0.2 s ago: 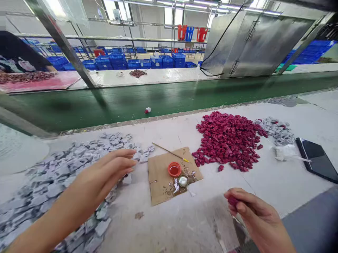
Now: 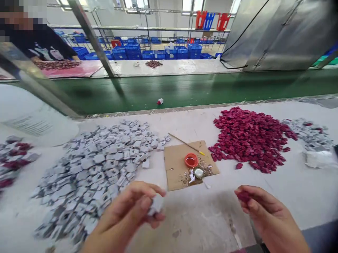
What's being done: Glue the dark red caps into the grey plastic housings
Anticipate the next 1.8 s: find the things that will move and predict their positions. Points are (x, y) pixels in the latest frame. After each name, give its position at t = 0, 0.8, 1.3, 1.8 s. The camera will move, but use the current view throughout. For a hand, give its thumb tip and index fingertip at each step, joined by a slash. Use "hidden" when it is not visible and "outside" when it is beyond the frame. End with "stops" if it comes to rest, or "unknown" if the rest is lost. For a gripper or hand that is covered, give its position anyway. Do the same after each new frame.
grey plastic housing: hidden (162, 227) (172, 222) (180, 219)
dark red cap: (243, 197) (203, 172) (197, 172) (199, 181)
right hand: (246, 199)/(243, 187) (211, 177)/(203, 172) (204, 175)/(196, 171) (206, 188)/(199, 182)

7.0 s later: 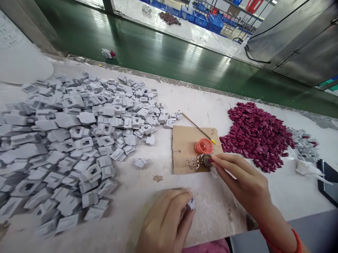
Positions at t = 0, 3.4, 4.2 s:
grey plastic housing: (191, 204) (155, 63) (155, 63)
dark red cap: (211, 161) (152, 60) (152, 60)
dark red cap: hidden (226, 165) (194, 202)
right hand: (220, 166)/(212, 160) (231, 168)/(230, 162) (210, 206)/(202, 207)

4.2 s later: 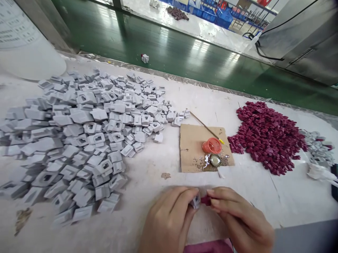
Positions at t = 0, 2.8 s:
grey plastic housing: (195, 202) (171, 60)
dark red cap: (206, 201) (74, 19)
left hand: (189, 205)/(198, 194) (186, 228)/(198, 210)
right hand: (219, 206)/(212, 207) (227, 165)/(219, 159)

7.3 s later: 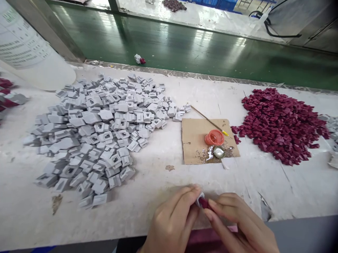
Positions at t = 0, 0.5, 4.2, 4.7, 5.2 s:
grey plastic housing: (200, 200) hidden (187, 44) stops
grey plastic housing: hidden hidden (202, 213) (202, 205) (201, 199)
dark red cap: hidden hidden (257, 184) (235, 154) (222, 152)
left hand: (193, 202)/(201, 193) (196, 210)/(202, 197) (203, 214)/(200, 194) unknown
right hand: (212, 212)/(210, 210) (210, 214)/(210, 215) (262, 189)/(253, 175) (243, 161)/(240, 152) (230, 155)/(223, 151)

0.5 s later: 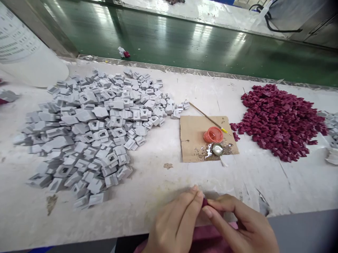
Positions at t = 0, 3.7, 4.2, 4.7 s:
grey plastic housing: hidden (200, 212) (200, 204) (200, 197)
dark red cap: hidden (256, 182) (234, 151) (221, 150)
left hand: (195, 208)/(201, 195) (201, 213)/(198, 193) unknown
right hand: (209, 212)/(208, 213) (261, 186)/(252, 172) (242, 158)/(239, 150) (229, 153)/(222, 149)

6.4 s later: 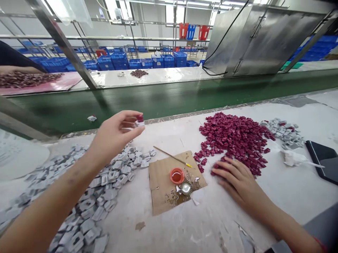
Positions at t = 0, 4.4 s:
grey plastic housing: (140, 124) (71, 139)
dark red cap: (140, 118) (77, 137)
left hand: (144, 124)/(141, 117) outside
right hand: (220, 180)/(212, 170) (191, 191)/(178, 193)

